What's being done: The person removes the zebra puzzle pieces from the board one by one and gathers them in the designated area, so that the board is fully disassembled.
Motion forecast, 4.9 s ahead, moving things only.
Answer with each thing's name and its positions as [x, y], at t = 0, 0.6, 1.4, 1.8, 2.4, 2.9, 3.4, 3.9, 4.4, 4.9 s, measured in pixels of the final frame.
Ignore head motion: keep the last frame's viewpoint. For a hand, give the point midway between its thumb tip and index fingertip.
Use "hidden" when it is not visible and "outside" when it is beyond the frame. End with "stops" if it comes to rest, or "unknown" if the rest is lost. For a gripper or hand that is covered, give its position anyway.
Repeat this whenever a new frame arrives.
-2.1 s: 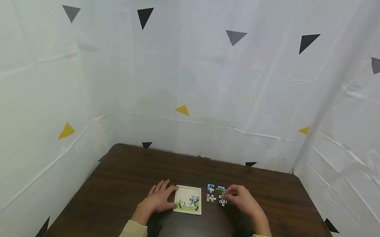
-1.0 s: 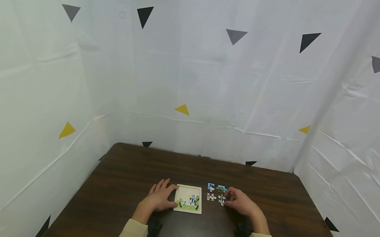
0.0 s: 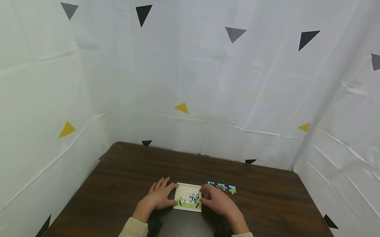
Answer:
blue and green puzzle edge piece with zebra stripes: [195, 197] [195, 197] [195, 196] [195, 195] [196, 194] [212, 195] [229, 198] [233, 203] [233, 201] [233, 199]
right hand: [201, 193] [194, 195] [194, 194] [194, 194] [197, 192] [211, 192] [227, 195] [233, 198] stops

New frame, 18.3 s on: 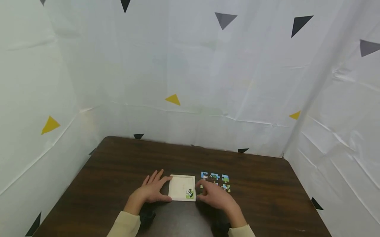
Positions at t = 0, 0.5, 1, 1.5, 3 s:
green puzzle corner piece with zebra leg: [189, 194] [189, 193] [189, 193] [189, 195] [228, 204]
right hand: [197, 189] [192, 189] [192, 189] [193, 191] [229, 196]

